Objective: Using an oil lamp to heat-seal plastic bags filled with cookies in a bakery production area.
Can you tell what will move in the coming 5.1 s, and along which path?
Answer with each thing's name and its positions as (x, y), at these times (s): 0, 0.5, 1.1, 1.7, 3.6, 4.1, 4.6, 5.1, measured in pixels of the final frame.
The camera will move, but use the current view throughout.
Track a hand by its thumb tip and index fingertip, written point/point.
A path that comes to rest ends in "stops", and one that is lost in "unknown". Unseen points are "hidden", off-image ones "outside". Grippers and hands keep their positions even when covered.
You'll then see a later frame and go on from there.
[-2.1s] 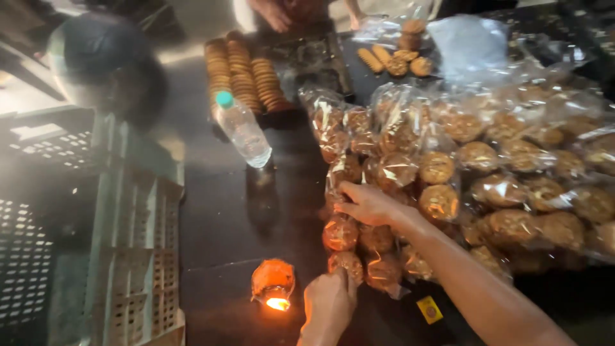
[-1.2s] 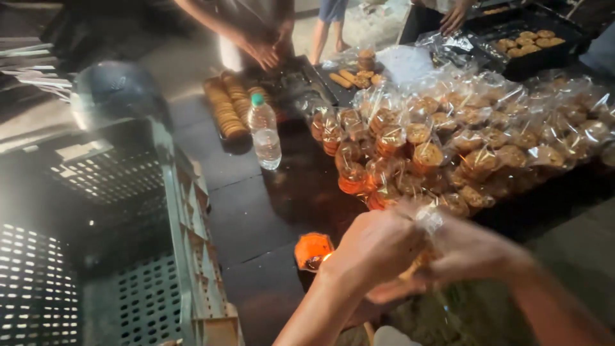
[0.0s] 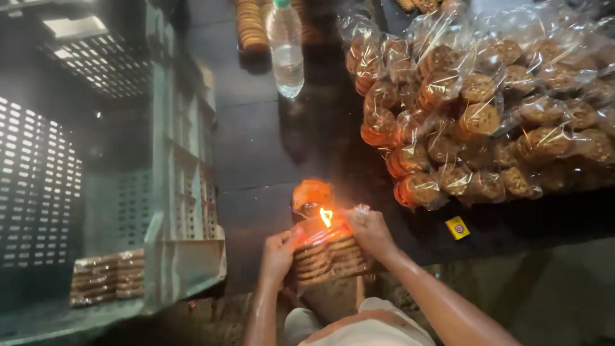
clear plastic bag of cookies: (327, 253) (339, 246) (356, 250) (369, 238) hidden (400, 236) (380, 254) (326, 320)
left hand: (300, 231)/(308, 241) (302, 217)/(304, 226) (315, 238)/(306, 235) (376, 253)/(356, 218) unknown
right hand: (346, 217)/(352, 228) (363, 206)/(369, 224) (384, 215)/(390, 213) (375, 214)/(381, 211) unknown

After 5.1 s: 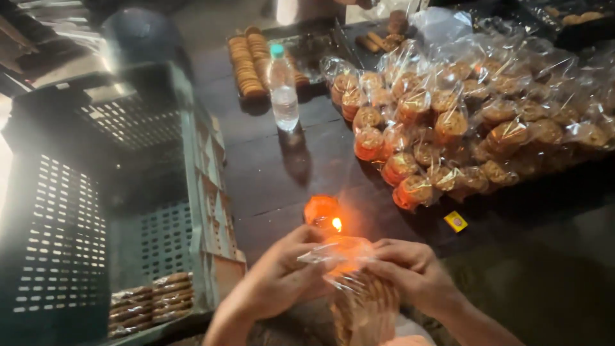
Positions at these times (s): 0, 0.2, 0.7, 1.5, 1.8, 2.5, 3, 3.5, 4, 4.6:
clear plastic bag of cookies: (362, 300) (354, 300) (394, 274) (363, 292) (358, 285) (371, 288) (380, 258) (348, 298) (356, 288) (131, 255)
left hand: (330, 250)/(334, 249) (320, 255)/(320, 262) (374, 237)/(364, 222) (342, 251)/(346, 265) (345, 254)/(344, 256) (362, 271)/(357, 261) (350, 235)/(348, 227) (332, 264)/(338, 259) (342, 264)/(326, 246) outside
right hand: (372, 267)/(363, 266) (367, 277)/(358, 279) (389, 240)/(380, 235) (352, 262)/(349, 263) (348, 247)/(347, 251) (357, 265)/(354, 260) (390, 241)/(382, 218) (360, 290)/(352, 272) (356, 264)/(343, 260) (127, 293)/(112, 228)

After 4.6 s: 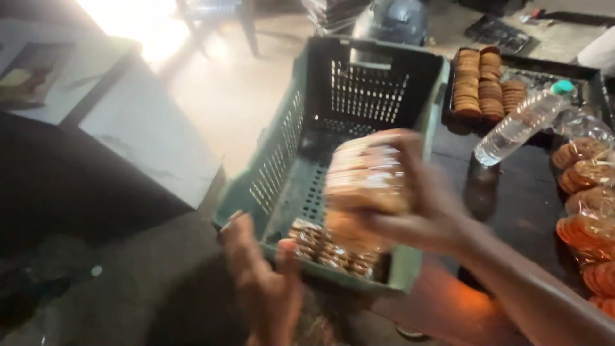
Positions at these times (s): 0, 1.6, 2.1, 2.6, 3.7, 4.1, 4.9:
clear plastic bag of cookies: (367, 192) hidden hidden hidden (259, 235) stops
clear plastic bag of cookies: hidden (562, 284) (609, 269) outside outside outside (459, 325)
left hand: (299, 245)/(252, 216) (436, 281)/(426, 253) outside outside/(601, 329) outside/(505, 335) (450, 332)/(446, 341) (434, 287)/(425, 295)
right hand: (356, 225)/(366, 159) (579, 253)/(584, 259) outside outside outside/(542, 338) outside (502, 295)/(502, 310)

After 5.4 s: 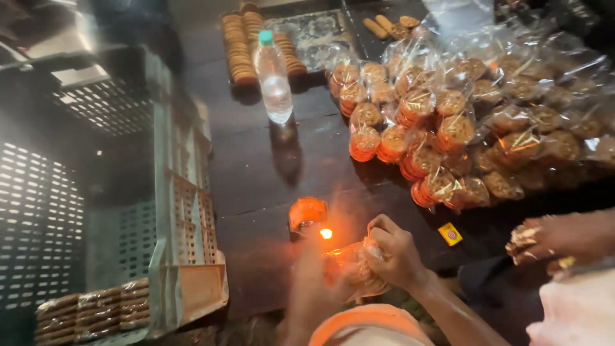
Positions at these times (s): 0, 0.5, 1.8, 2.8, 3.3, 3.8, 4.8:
clear plastic bag of cookies: (352, 271) (365, 259) (284, 282) (353, 287) (303, 295) (311, 282) (334, 300)
left hand: (352, 267)/(332, 231) (398, 295)/(366, 232) (298, 312)/(289, 265) (345, 270)/(354, 264) unknown
right hand: (369, 245)/(375, 242) (373, 228)/(383, 231) (320, 253)/(301, 243) (362, 263)/(353, 240) (319, 269)/(310, 265) (325, 266)/(316, 261) (339, 277)/(336, 274)

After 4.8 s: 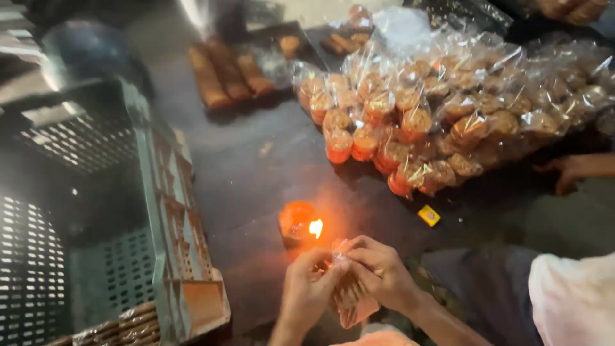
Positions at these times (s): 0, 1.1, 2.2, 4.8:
clear plastic bag of cookies: (352, 286) (343, 262) (329, 290) hidden
left hand: (344, 265)/(340, 257) (326, 248)/(327, 255) (332, 316)/(298, 259) unknown
right hand: (352, 264)/(348, 262) (334, 241)/(334, 248) (362, 282)/(345, 270) (349, 93)/(349, 88)

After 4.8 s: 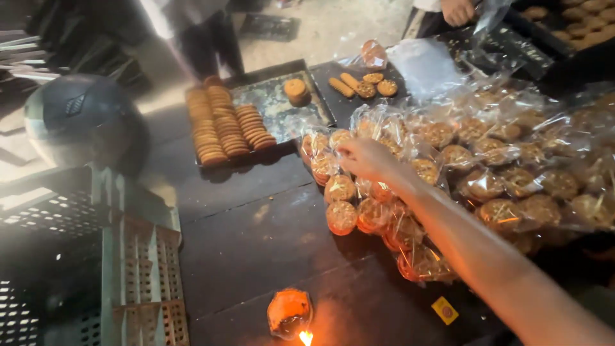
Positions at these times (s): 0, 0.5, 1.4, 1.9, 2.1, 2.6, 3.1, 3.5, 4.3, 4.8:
clear plastic bag of cookies: (340, 204) (338, 203) outside outside outside (384, 336) outside outside outside outside
right hand: (337, 164)/(338, 156) (339, 180)/(338, 176) (316, 345)/(313, 325) outside outside (406, 342)/(392, 314) outside/(392, 344) outside (331, 321)/(332, 322) outside

